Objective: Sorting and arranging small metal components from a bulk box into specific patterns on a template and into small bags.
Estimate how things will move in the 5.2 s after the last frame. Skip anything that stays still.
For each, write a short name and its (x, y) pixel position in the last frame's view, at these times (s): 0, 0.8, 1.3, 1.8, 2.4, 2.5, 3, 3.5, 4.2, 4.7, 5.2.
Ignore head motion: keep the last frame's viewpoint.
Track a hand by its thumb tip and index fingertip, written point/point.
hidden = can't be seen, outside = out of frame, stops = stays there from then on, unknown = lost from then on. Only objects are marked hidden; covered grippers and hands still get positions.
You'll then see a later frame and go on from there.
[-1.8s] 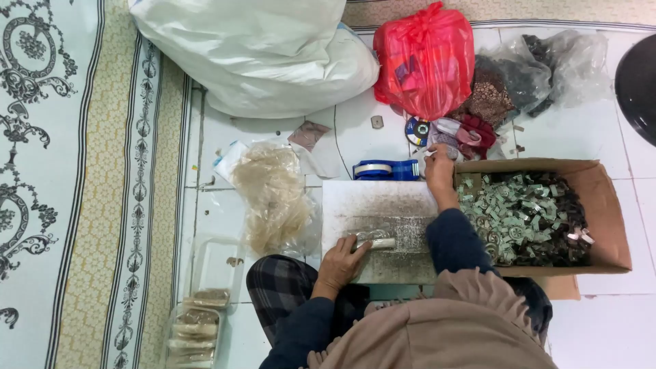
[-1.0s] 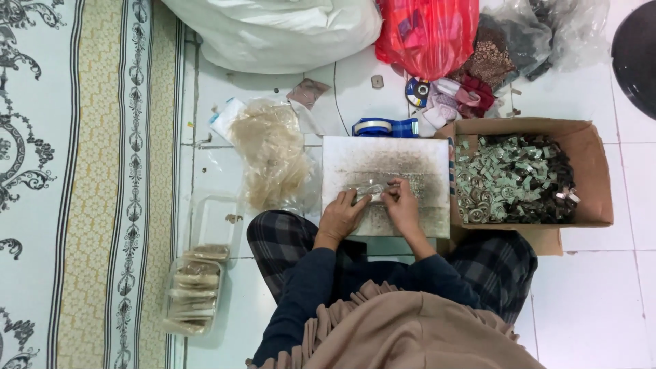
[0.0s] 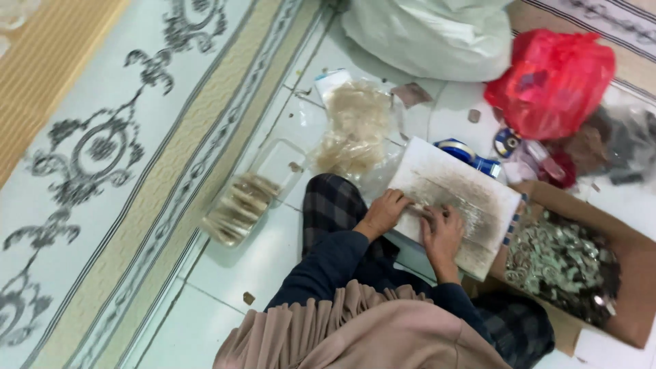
clear packet of metal parts: (418, 208) (259, 183) (265, 192) (247, 187) stops
stained white wiping cloth: (412, 103) (412, 103) (412, 103) (412, 103) (412, 103) (412, 103) (397, 116) (417, 169) (442, 233) (427, 245) (409, 236)
left hand: (405, 202)/(409, 202) (251, 172)/(258, 166) (261, 175)/(264, 176) (292, 163)/(296, 159) (403, 190)/(411, 188) (405, 191)/(409, 190) (406, 189)/(411, 175) (393, 192)/(401, 192) (448, 258)/(475, 244) (427, 230)/(418, 204) (411, 226)/(400, 205)
right hand: (422, 219)/(427, 208) (276, 188)/(275, 183) (275, 195)/(272, 192) (298, 185)/(292, 181) (416, 152)/(414, 146) (401, 141)/(401, 136) (378, 136)/(387, 134) (436, 177)/(428, 162) (456, 259)/(458, 240) (460, 237)/(427, 223) (440, 242)/(417, 236)

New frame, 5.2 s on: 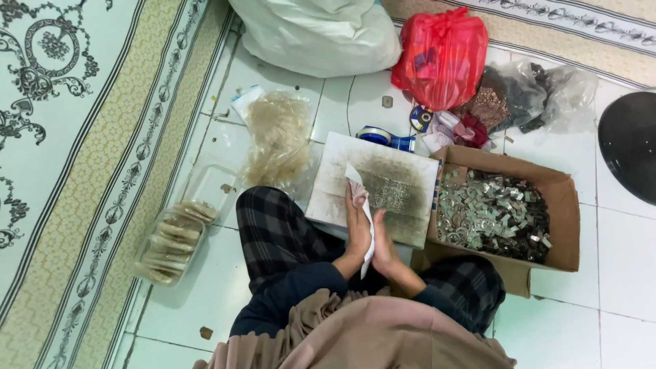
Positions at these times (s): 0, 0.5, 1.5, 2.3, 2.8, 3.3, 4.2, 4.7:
stained white wiping cloth: (362, 208) (352, 204) (350, 208) (350, 186) (349, 176) (349, 154) (340, 118) (340, 118)
left hand: (362, 199)/(349, 184) (351, 184)/(344, 177) (334, 187)/(337, 189) (346, 180)/(351, 179) (348, 166)/(343, 165) (333, 163)/(337, 159) (339, 176)/(349, 171) (394, 178)/(405, 177)
right hand: (380, 200)/(366, 205) (374, 227)/(344, 227) (361, 230)/(368, 207) (360, 199)/(355, 191) (351, 183)/(344, 181) (356, 146)/(361, 141) (357, 135)/(352, 123) (441, 199)/(441, 189)

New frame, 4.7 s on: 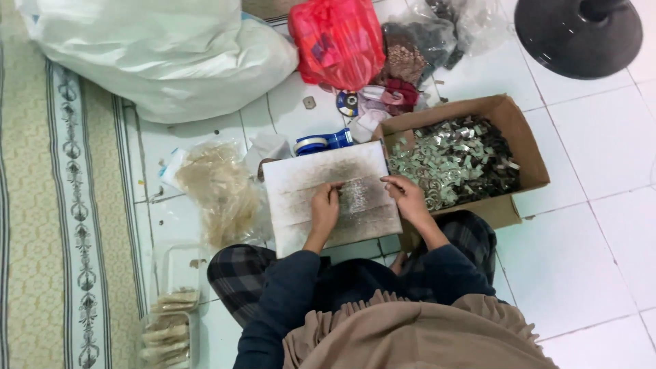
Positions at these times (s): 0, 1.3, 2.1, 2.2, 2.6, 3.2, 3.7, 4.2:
left hand: (333, 190)/(343, 185) (409, 187)/(410, 176) (414, 182)/(413, 180) (412, 180)/(411, 179) (407, 179)/(410, 175) (414, 170)/(408, 170) (419, 171)/(415, 168) (425, 170)/(422, 165)
right hand: (387, 186)/(383, 177) (424, 187)/(421, 185) (424, 171)/(421, 172) (426, 171)/(424, 174) (422, 181)/(420, 176) (418, 186)/(418, 182) (416, 187)/(415, 175) (417, 186)/(418, 171)

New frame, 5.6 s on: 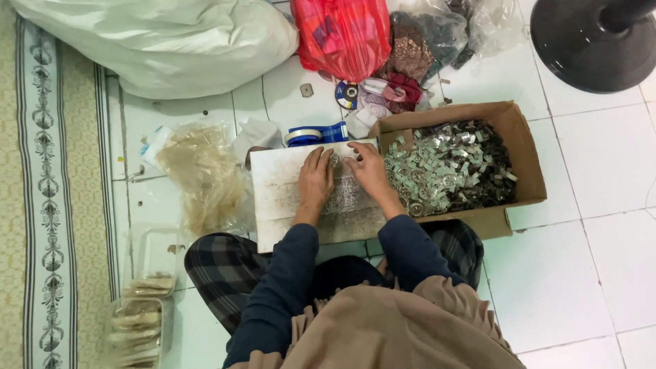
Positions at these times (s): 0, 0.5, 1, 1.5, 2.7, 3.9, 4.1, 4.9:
round metal disc: (330, 161) (311, 164) stops
round metal disc: (348, 160) (328, 160) stops
round metal disc: hidden (418, 194) (424, 189) (424, 190) (374, 167) (328, 174) stops
round metal disc: hidden hidden hidden hidden hidden (409, 185) (409, 190) (311, 190)
round metal disc: hidden hidden hidden hidden hidden (422, 188) (422, 187) (325, 187)
left hand: (330, 162)/(332, 147) (399, 204)/(400, 200) (396, 200)/(397, 197) (409, 202)/(409, 201) (337, 169)/(337, 163) (404, 189)/(408, 181) (405, 190)/(402, 184) (312, 193)/(303, 182)
right hand: (345, 159)/(348, 143) (424, 202)/(425, 187) (422, 191)/(425, 186) (431, 193)/(434, 181) (370, 166)/(369, 159) (424, 187)/(423, 183) (426, 184)/(426, 180) (328, 182)/(330, 176)

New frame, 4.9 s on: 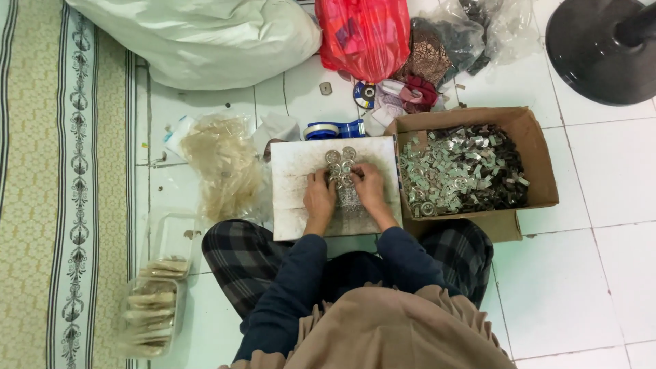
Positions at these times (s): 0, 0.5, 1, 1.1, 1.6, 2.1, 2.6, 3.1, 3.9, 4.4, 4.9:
round metal disc: hidden hidden hidden hidden hidden (425, 185) (429, 182) (435, 196) (337, 193) (339, 198) (339, 198)
round metal disc: hidden hidden hidden hidden (436, 193) (444, 186) (446, 187) (451, 184) (351, 192) stops
left hand: (335, 183)/(327, 172) (422, 185)/(426, 178) (409, 209)/(409, 213) (410, 209)/(409, 213) (413, 193)/(413, 187) (425, 183)/(428, 180) (424, 190)/(425, 178) (426, 193)/(428, 171) (336, 195)/(335, 183) (414, 185)/(424, 178) (412, 198)/(413, 199)
right hand: (351, 174)/(353, 169) (434, 182)/(436, 177) (443, 208)/(435, 202) (442, 208)/(435, 204) (443, 192)/(441, 190) (451, 184)/(449, 180) (448, 186)/(448, 182) (454, 182)/(453, 179) (354, 191)/(353, 185) (434, 182)/(434, 176) (435, 198)/(431, 192)

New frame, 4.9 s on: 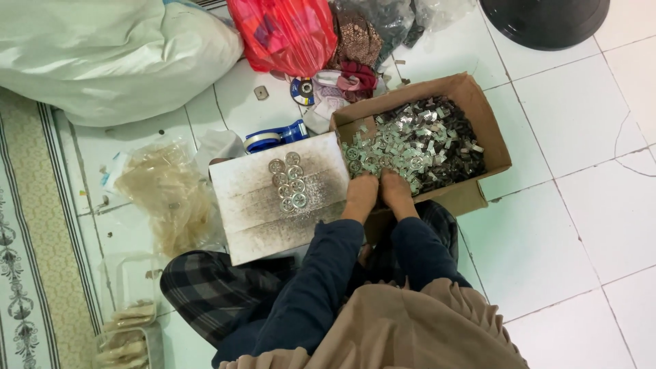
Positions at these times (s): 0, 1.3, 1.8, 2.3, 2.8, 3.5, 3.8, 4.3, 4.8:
round metal disc: hidden (284, 219) (277, 222) (275, 222) (276, 230) (276, 230) (276, 230) (276, 230) hidden
small empty clear plastic bag: hidden hidden hidden hidden hidden (198, 234) (196, 245) (210, 253) (234, 250)
left hand: (367, 187)/(369, 187) (283, 214)/(284, 210) (281, 219)/(279, 211) (283, 222)/(280, 214) (215, 233)/(217, 225) (188, 241)/(190, 237) (188, 258)/(186, 256) (206, 285)/(204, 281) (248, 229)/(247, 229)
right hand: (389, 182)/(385, 176) (311, 211)/(309, 202) (305, 212)/(305, 201) (309, 207)/(307, 199) (238, 221)/(231, 218) (207, 230)/(200, 227) (208, 221)/(191, 216) (253, 234)/(231, 229) (265, 248)/(253, 242)

